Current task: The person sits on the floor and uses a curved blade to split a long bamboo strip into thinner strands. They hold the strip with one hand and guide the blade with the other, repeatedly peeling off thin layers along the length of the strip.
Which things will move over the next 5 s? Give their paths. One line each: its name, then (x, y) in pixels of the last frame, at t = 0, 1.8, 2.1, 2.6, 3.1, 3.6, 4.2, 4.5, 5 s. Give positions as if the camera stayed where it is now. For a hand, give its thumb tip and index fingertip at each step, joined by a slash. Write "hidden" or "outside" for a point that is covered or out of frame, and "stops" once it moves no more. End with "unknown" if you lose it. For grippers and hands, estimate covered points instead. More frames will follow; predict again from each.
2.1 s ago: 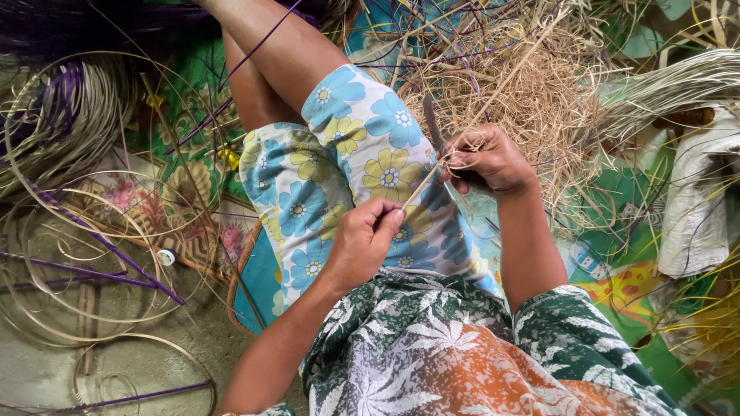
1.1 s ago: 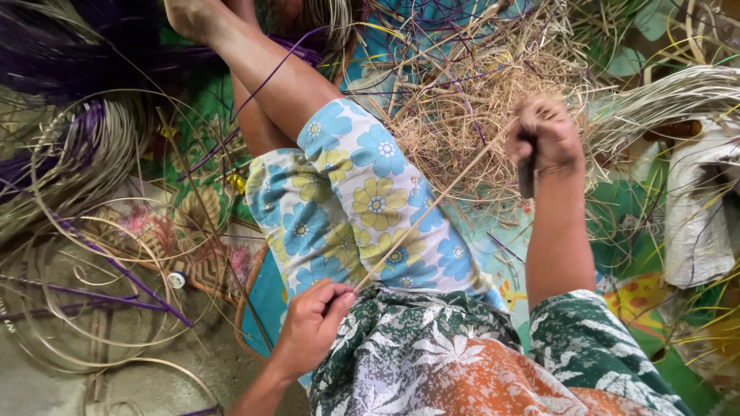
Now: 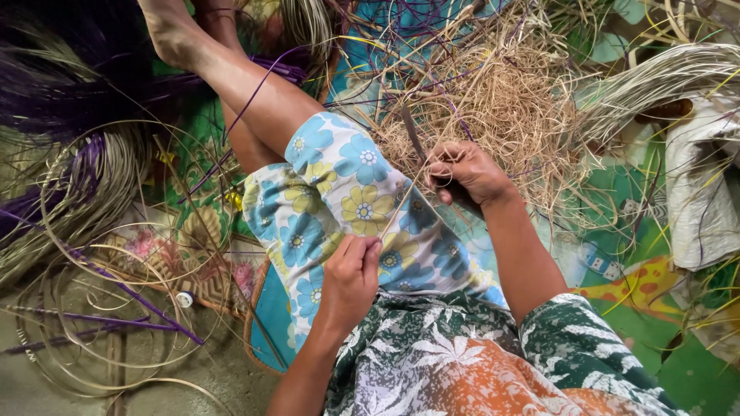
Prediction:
curved knife with wooden handle: (430, 171) (543, 106) (458, 143) (440, 144) (448, 163) (457, 268) (477, 177) (478, 148) (457, 132)
thin bamboo strip: (437, 156) (369, 211) (369, 204) (368, 210) (362, 231) (256, 217) (354, 188) (389, 189) (371, 207)
left hand: (377, 244)/(380, 248) (302, 300)/(305, 292) (303, 298)/(304, 288) (302, 298)/(301, 288) (270, 280)/(267, 275) (220, 208)/(228, 209) (256, 209)/(254, 210) (305, 250)/(304, 250) (343, 241)/(347, 234)
right hand: (427, 168)/(430, 168) (549, 109)/(546, 119) (465, 116)/(452, 149) (441, 121)/(433, 151) (442, 142)/(447, 173) (449, 253)/(469, 274) (478, 152)/(482, 191) (490, 116)/(473, 151) (466, 115)/(448, 144)

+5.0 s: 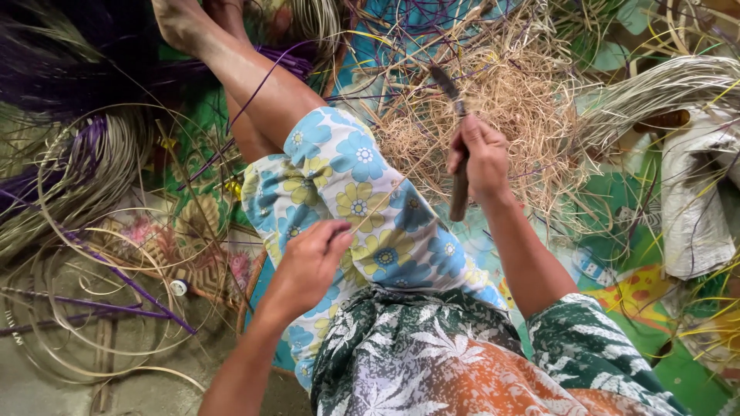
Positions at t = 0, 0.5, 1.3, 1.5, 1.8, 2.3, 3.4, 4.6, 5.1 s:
curved knife with wooden handle: (464, 133) (449, 174) (442, 169) (450, 160) (470, 152) (419, 167) (427, 178) (411, 186) (412, 185)
thin bamboo strip: (376, 203) (378, 199) (352, 223) (352, 226) (346, 233) (333, 247) (322, 271) (287, 286) (286, 287)
left hand: (348, 235)/(351, 229) (392, 188)/(394, 189) (388, 191)/(392, 186) (384, 189)/(391, 187) (380, 189)/(391, 192) (385, 196)/(390, 193) (407, 177)/(412, 182) (402, 190)/(394, 193) (402, 190)/(394, 189)
right hand: (473, 117)/(454, 145) (448, 143)/(444, 182) (464, 145)/(432, 176) (451, 148)/(435, 150) (472, 144)/(455, 127) (422, 180)/(425, 163) (430, 187)/(423, 167) (406, 193)/(405, 189) (407, 192)/(406, 187)

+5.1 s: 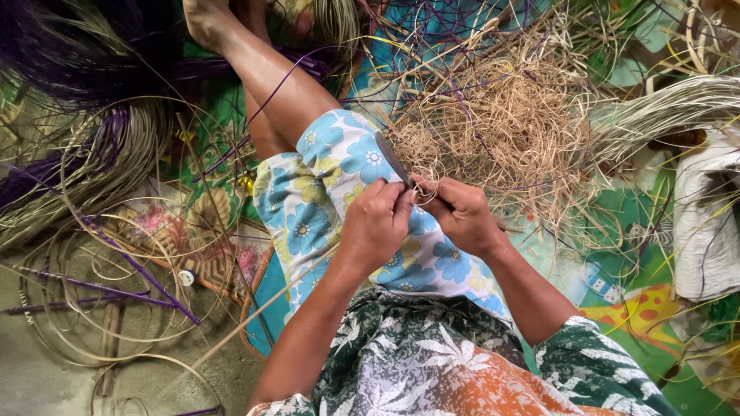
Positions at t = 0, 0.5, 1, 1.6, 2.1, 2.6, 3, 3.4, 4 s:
curved knife with wooden handle: (423, 191) (427, 196) (426, 197) (473, 183) (430, 191) (465, 173) (543, 178) (554, 185) (455, 192)
thin bamboo strip: (293, 284) (293, 289) (284, 281) (312, 287) (316, 300) (319, 286) (318, 257) (322, 261) (326, 272)
left hand: (413, 195)/(405, 194) (420, 201)/(407, 206) (419, 199)/(405, 208) (408, 190)/(414, 187) (425, 201)/(425, 202) (417, 197)/(423, 196) (400, 187)/(405, 182) (405, 190)/(408, 185) (418, 183)/(414, 184)
right hand: (418, 197)/(417, 192) (421, 203)/(424, 197) (419, 197)/(427, 203) (468, 174)/(474, 146) (430, 203)/(438, 178) (458, 172)/(460, 159) (537, 147)/(521, 158) (558, 189)/(550, 189) (458, 196)/(458, 185)

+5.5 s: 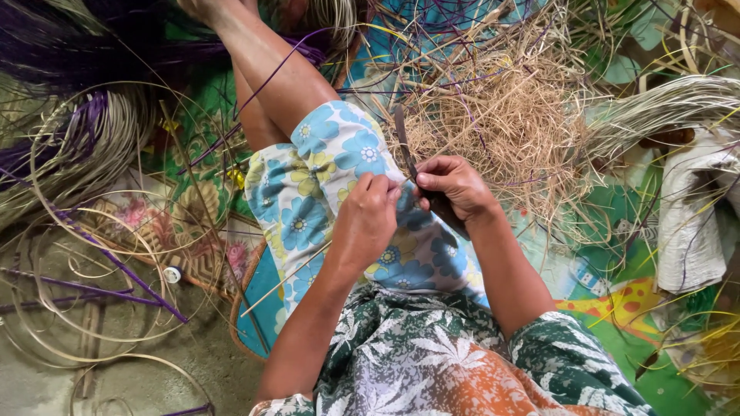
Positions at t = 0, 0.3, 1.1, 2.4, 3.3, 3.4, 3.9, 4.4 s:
curved knife with wooden handle: (417, 179) (426, 178) (476, 158) (409, 176) (454, 163) (466, 154) (449, 159) (404, 212)
thin bamboo strip: (330, 243) (330, 250) (328, 259) (319, 249) (307, 270) (298, 273) (388, 185) (468, 122)
left hand: (396, 190)/(392, 194) (389, 204)/(385, 207) (342, 254)/(343, 253) (381, 197)/(376, 200) (334, 255)/(332, 250) (323, 263)/(321, 257) (352, 226)/(354, 228) (393, 215)/(394, 220)
right hand: (418, 182)/(420, 177) (428, 180)/(430, 176) (473, 156)/(478, 151) (407, 182)/(407, 177) (452, 164)/(459, 158) (465, 155)/(474, 151) (451, 169)/(449, 152) (405, 217)/(399, 201)

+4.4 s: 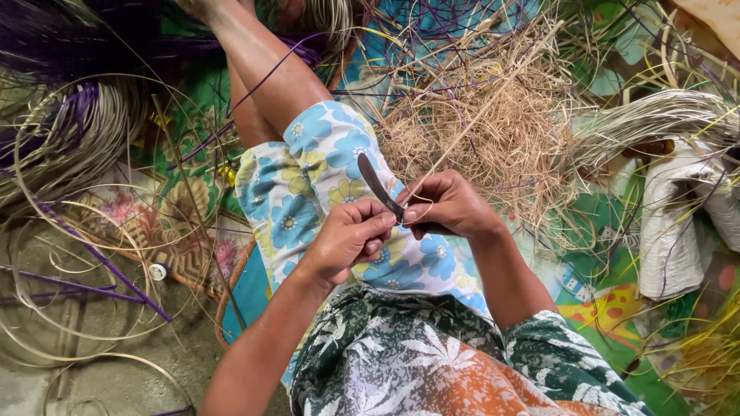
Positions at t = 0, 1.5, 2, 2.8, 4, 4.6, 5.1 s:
curved knife with wooden handle: (404, 214) (537, 139) (401, 189) (458, 155) (392, 175) (438, 151) (531, 120)
thin bamboo strip: (468, 127) (415, 184) (450, 134) (353, 244) (351, 216) (331, 244) (281, 270)
left hand: (392, 216)/(394, 221) (324, 273)/(324, 281) (392, 191)/(389, 197) (368, 232)/(370, 236) (380, 178)/(380, 181) (362, 217)/(363, 221) (305, 252)/(305, 253)
right hand: (404, 219)/(399, 203) (526, 142)/(533, 134) (402, 196)/(402, 189) (458, 156)/(462, 154) (394, 177)/(394, 168) (435, 147)/(438, 146) (524, 98)/(523, 101)

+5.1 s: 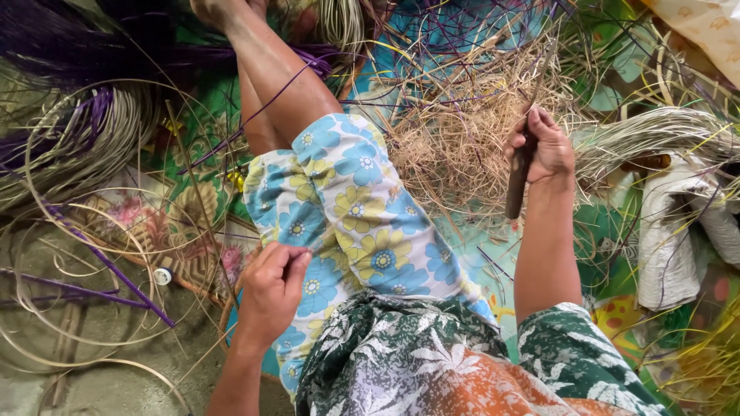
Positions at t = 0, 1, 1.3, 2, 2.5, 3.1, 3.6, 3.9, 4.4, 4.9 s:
curved knife with wooden handle: (528, 133) (406, 184) (431, 165) (531, 140) (460, 150) (421, 157) (454, 150) (422, 170) (391, 195) (414, 186)
thin bamboo strip: (283, 275) (314, 261) (307, 265) (205, 267) (220, 218) (350, 187) (401, 172) (427, 145) (460, 116) (456, 143)
left hand: (307, 258)/(307, 258) (364, 208)/(365, 212) (357, 220)/(356, 223) (208, 260)/(208, 262) (259, 181)/(272, 188) (383, 197)/(385, 199) (354, 207)/(354, 203) (370, 203)/(375, 206) (381, 198)/(384, 209) (370, 216)/(377, 218)
right hand: (522, 111)/(521, 114) (405, 182)/(409, 182) (431, 167)/(434, 167) (534, 114)/(531, 119) (461, 142)/(461, 139) (418, 148)/(418, 146) (449, 134)/(444, 134) (420, 162)/(420, 161) (391, 198)/(394, 193) (412, 189)/(410, 179)

